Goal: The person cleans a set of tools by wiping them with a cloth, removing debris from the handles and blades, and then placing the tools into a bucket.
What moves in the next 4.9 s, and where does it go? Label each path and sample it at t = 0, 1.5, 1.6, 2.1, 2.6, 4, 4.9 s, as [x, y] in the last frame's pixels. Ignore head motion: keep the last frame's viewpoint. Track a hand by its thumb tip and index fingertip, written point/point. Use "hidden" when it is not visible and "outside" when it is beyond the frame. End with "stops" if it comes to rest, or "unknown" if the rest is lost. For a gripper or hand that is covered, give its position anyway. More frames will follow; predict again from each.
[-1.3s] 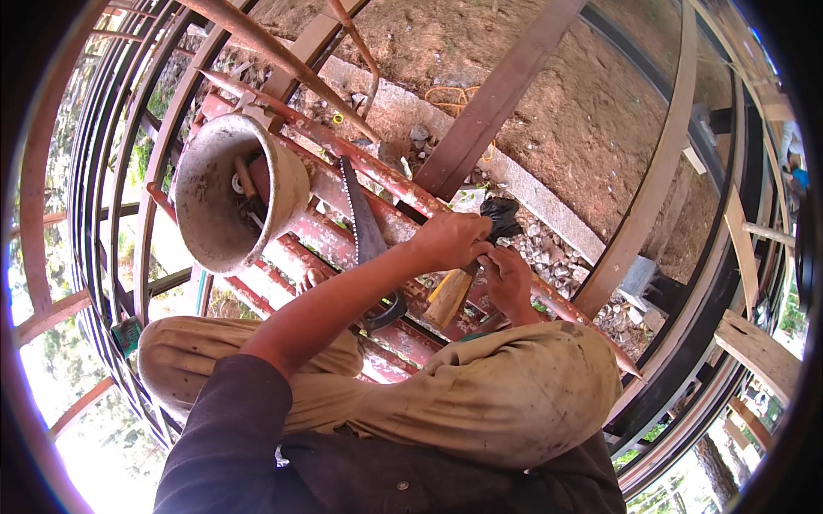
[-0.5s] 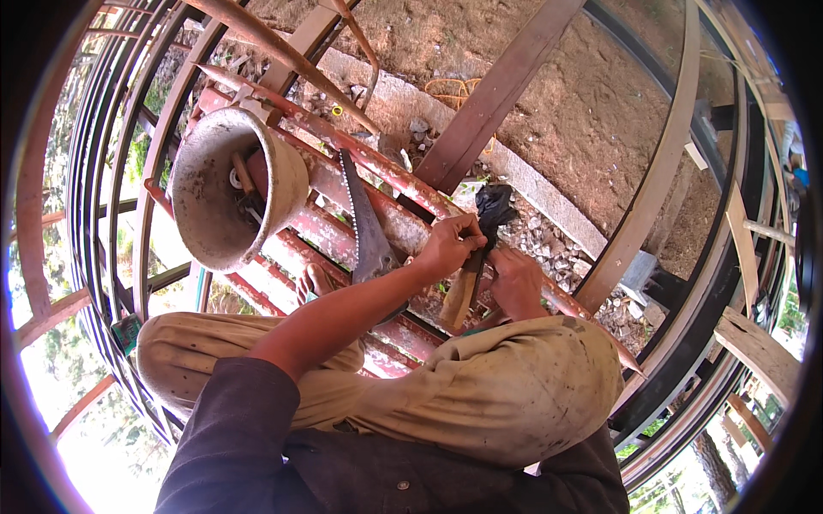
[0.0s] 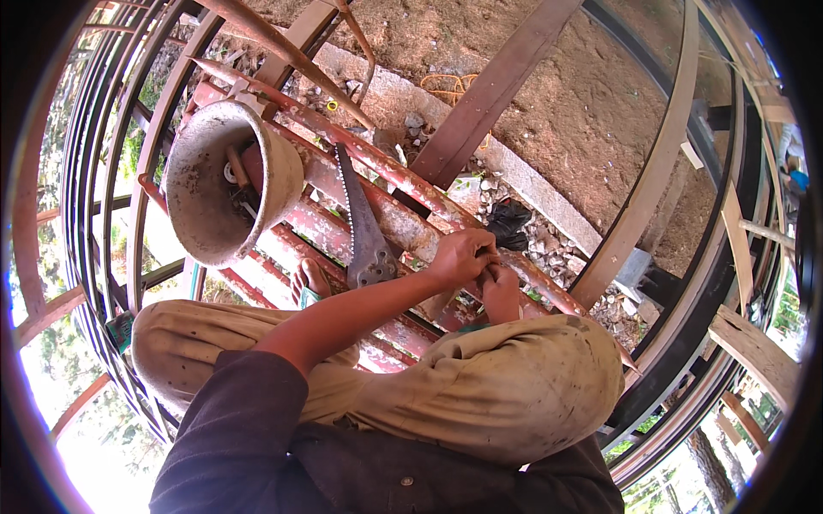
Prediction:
left hand: [495, 257]/[489, 254] [489, 252]/[475, 235] [490, 251]/[476, 236] [478, 269]/[485, 256] [486, 298]/[491, 287] [495, 251]/[496, 250] [482, 251]/[476, 242]
right hand: [479, 272]/[477, 274] [511, 257]/[509, 259] [511, 263]/[518, 255] [497, 265]/[495, 258] [503, 263]/[501, 260] [485, 262]/[489, 271] [496, 262]/[486, 268]

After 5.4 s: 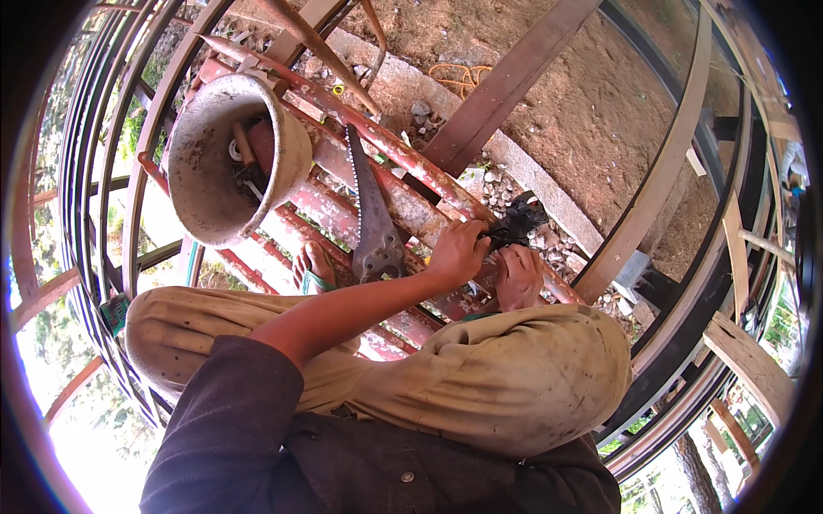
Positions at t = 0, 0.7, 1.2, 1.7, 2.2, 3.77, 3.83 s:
yellowish-handled tool bundled with black cloth: [491, 242] [492, 242] [493, 240] [489, 242] [489, 238] [516, 228] [518, 229]
left hand: [485, 241]/[482, 230] [500, 254]/[490, 229] [488, 232]/[481, 227] [489, 219]/[482, 226] [488, 227]/[471, 237] [503, 221]/[493, 236] [503, 220]/[493, 235]
right hand: [500, 257]/[501, 252] [504, 261]/[505, 254] [495, 260]/[494, 254] [502, 247]/[503, 244] [506, 242]/[507, 241] [518, 238]/[523, 221] [518, 238]/[524, 219]

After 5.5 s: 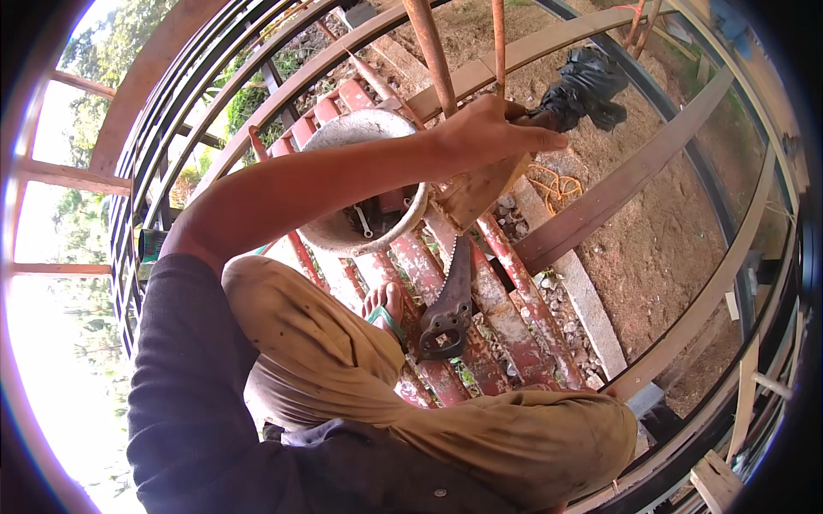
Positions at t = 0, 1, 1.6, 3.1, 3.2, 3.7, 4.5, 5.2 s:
yellowish-handled tool bundled with black cloth: [534, 128] [584, 325] stops
short reddish-pink tube: hidden hidden [395, 184] [379, 162] [388, 159] stops
left hand: [566, 152]/[530, 153] [399, 193]/[405, 193] [401, 206]/[400, 159] [379, 150]/[392, 158] [388, 150]/[399, 159] [403, 152]/[391, 163] [412, 200]/[410, 192] [380, 179]/[370, 168]
right hand: [641, 368]/[630, 356] [579, 337]/[583, 335] [580, 343]/[583, 327] [586, 343]/[587, 325] stops

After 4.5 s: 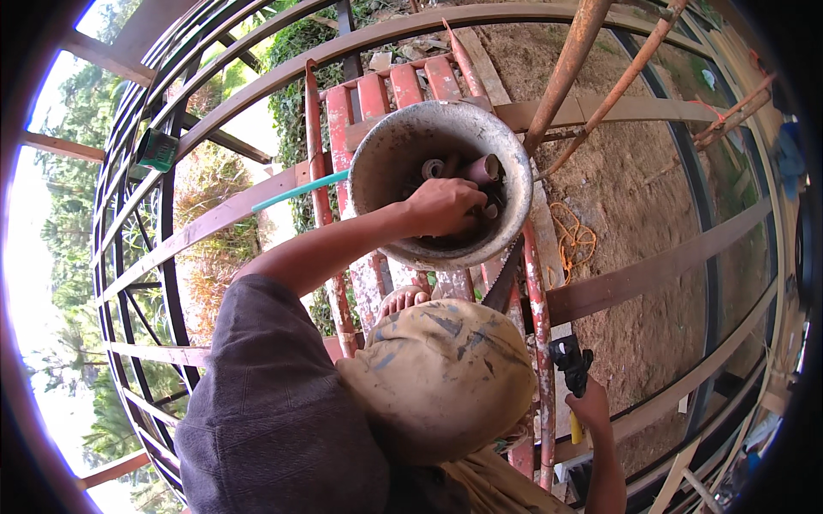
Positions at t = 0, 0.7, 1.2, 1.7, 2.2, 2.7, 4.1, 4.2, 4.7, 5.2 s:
tool with a round wooden handle: hidden hidden [440, 169] [441, 166] [435, 166] [430, 182] [448, 143] [452, 143] [464, 158] [466, 157]
whitish pipe fitting: [433, 170] [433, 170] [433, 170] [433, 170] [433, 170] [433, 170] hidden hidden hidden [435, 152]
left hand: [477, 220]/[477, 210] [445, 179]/[435, 162] [446, 176]/[424, 187] [442, 177]/[430, 179] [418, 178]/[410, 174] [407, 184]/[403, 177] [453, 158]/[445, 144] [456, 160]/[448, 141] [441, 175]/[438, 168] [434, 159]/[430, 151]

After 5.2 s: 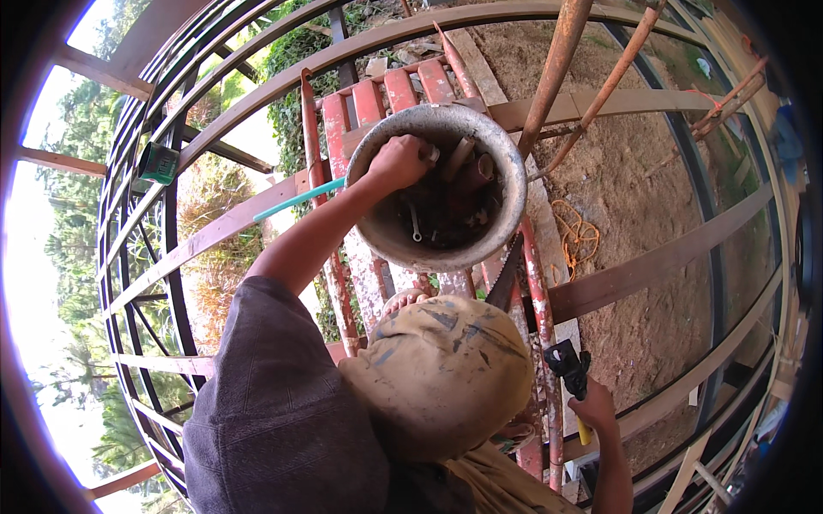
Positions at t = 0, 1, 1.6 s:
small metal wrench: [414, 221] hidden [468, 190]
whitish pipe fitting: [430, 154] [440, 172] hidden
left hand: [429, 161]/[425, 154] [416, 216]/[418, 217] [462, 197]/[460, 192]

